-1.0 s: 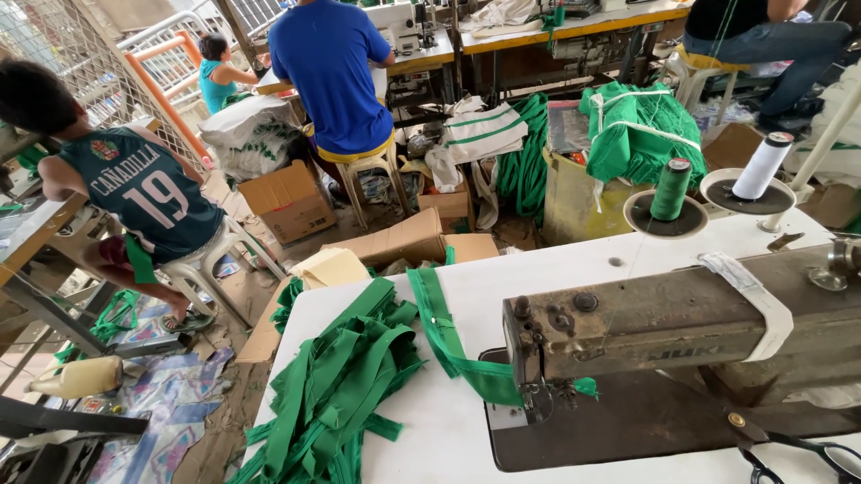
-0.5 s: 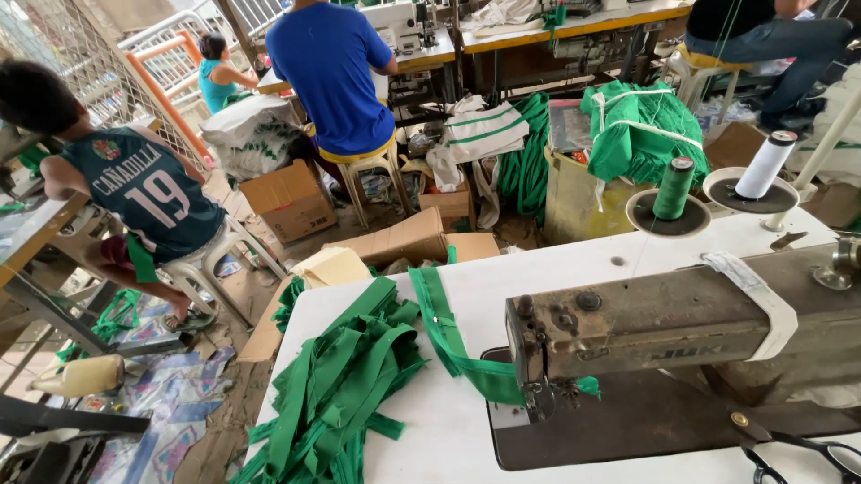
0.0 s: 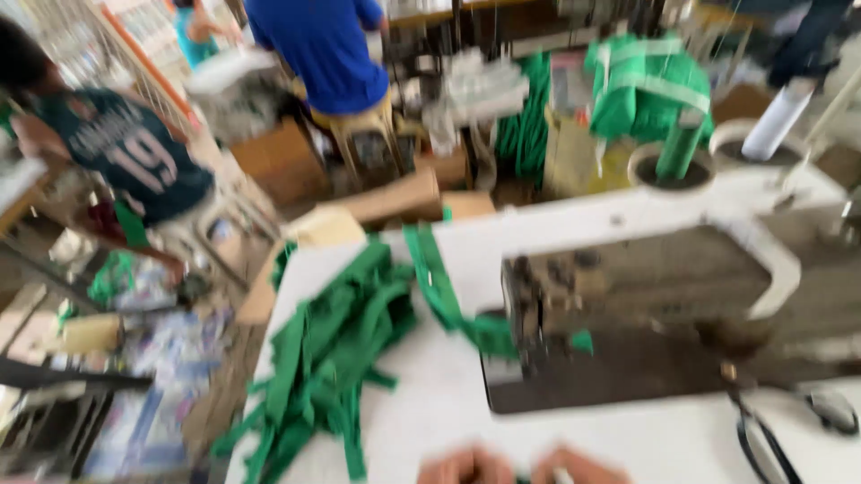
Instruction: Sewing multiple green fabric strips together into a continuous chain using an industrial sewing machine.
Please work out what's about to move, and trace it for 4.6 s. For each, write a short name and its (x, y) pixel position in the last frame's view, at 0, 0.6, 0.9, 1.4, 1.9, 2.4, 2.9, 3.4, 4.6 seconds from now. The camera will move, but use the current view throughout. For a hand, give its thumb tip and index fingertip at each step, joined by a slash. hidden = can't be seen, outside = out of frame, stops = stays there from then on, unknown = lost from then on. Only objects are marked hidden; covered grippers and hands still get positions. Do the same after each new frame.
green fabric strip with zipper: hidden outside outside outside (402, 450) (428, 428) (431, 423) (433, 413) (431, 395)

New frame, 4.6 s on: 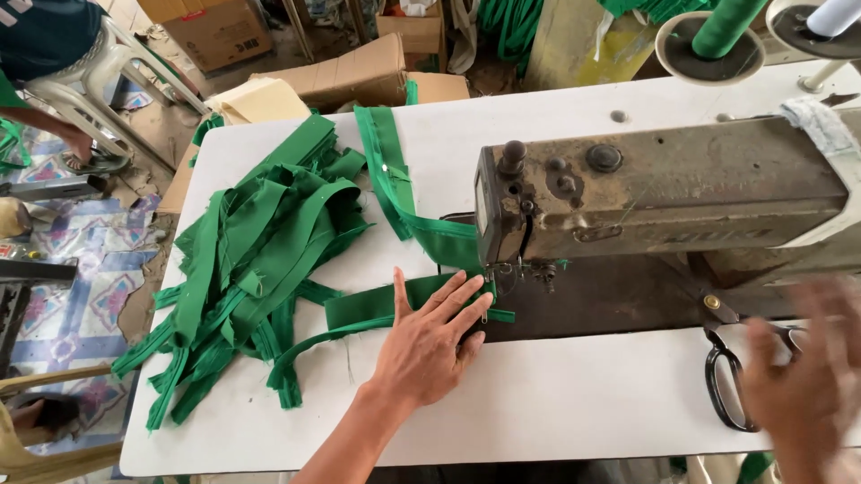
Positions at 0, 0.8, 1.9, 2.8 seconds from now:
green fabric strip with zipper: (377, 309) (367, 302) (350, 295) (364, 304)
left hand: (480, 329)/(491, 295) (471, 307)/(486, 292) (470, 278)/(480, 271) (466, 323)/(482, 293)
right hand: (752, 334)/(760, 293) (674, 327)/(697, 309) (502, 287)/(492, 277) (494, 324)/(494, 294)

